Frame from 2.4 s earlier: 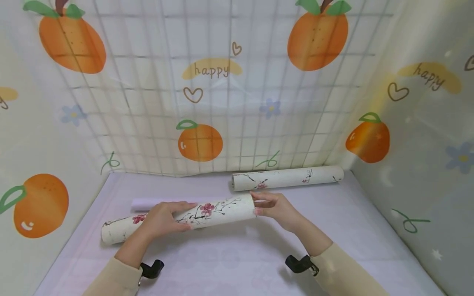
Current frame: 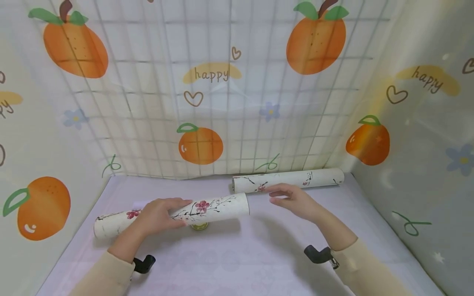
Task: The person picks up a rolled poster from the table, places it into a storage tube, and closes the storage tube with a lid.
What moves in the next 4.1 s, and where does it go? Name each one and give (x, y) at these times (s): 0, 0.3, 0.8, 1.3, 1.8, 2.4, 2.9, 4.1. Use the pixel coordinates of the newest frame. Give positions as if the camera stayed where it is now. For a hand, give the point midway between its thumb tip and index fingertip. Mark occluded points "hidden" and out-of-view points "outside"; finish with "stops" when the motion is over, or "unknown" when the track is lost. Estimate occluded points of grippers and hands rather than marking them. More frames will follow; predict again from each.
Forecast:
white floral storage tube: (172, 215) (169, 210) (166, 199) (164, 190) stops
left hand: (207, 210) (204, 204) (201, 194) (200, 186) (200, 184) (197, 185) (198, 186) (201, 189)
right hand: (280, 193) (287, 189) (293, 184) (293, 181) (291, 178) (290, 178) (290, 177) (284, 177)

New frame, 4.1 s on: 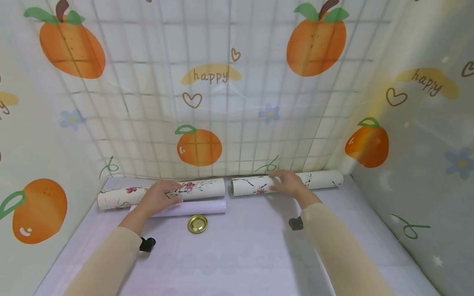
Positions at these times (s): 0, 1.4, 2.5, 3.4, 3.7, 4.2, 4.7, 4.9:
white floral storage tube: (288, 183) (288, 184) (289, 189) (292, 200) (294, 203) (295, 208) (293, 211) (292, 211)
rolled lavender poster: (179, 209) (178, 209) (169, 211) (169, 206) (170, 205) (172, 206) (179, 208) (182, 209)
left hand: (200, 191) (201, 207) (193, 207) (191, 204) (192, 203) (194, 205) (200, 207) (203, 208)
right hand: (283, 179) (280, 181) (280, 185) (282, 193) (282, 197) (283, 202) (281, 205) (280, 206)

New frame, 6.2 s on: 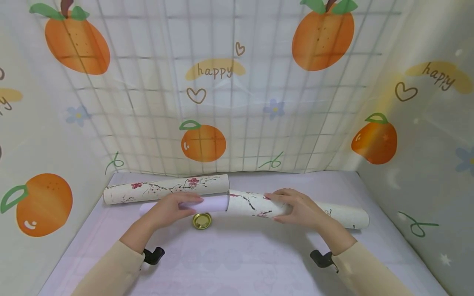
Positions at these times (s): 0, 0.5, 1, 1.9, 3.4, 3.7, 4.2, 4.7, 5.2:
rolled lavender poster: (196, 205) (201, 205) (207, 206) (212, 204) (216, 204) (222, 205) (231, 206) (237, 207) (240, 208)
left hand: (216, 204) (221, 204) (226, 207) (207, 193) (199, 200) (205, 202) (210, 202) (214, 203) (217, 204)

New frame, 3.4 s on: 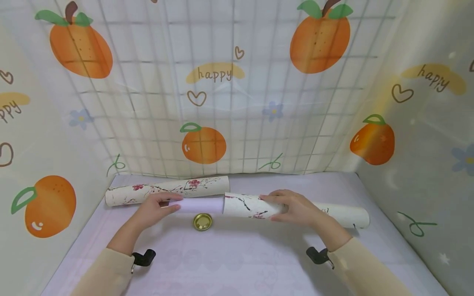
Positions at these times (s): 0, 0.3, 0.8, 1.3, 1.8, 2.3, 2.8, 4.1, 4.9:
rolled lavender poster: (216, 205) (222, 205) (231, 206) (237, 207) (240, 208) (241, 208) (242, 209) (264, 212) (273, 213)
left hand: (200, 201) (206, 202) (211, 203) (215, 204) (217, 205) (219, 205) (219, 204) (226, 205) (232, 206)

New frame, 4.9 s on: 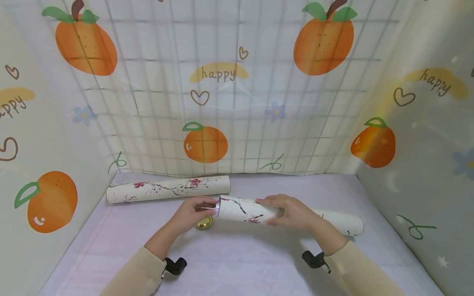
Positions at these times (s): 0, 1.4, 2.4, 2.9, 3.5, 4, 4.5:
white floral storage tube: (291, 215) (292, 217) (296, 217) (298, 217) stops
left hand: (233, 205) (232, 208) (223, 209) (223, 211) (223, 214) (222, 217) (222, 218)

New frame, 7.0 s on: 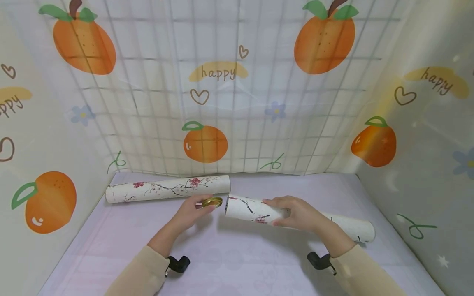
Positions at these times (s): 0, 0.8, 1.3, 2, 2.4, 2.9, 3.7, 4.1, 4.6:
round gold lid: (212, 202) (221, 199) (224, 201) (224, 202) (224, 204) stops
left hand: (230, 199) (236, 197) (240, 198) (241, 198) (241, 201) stops

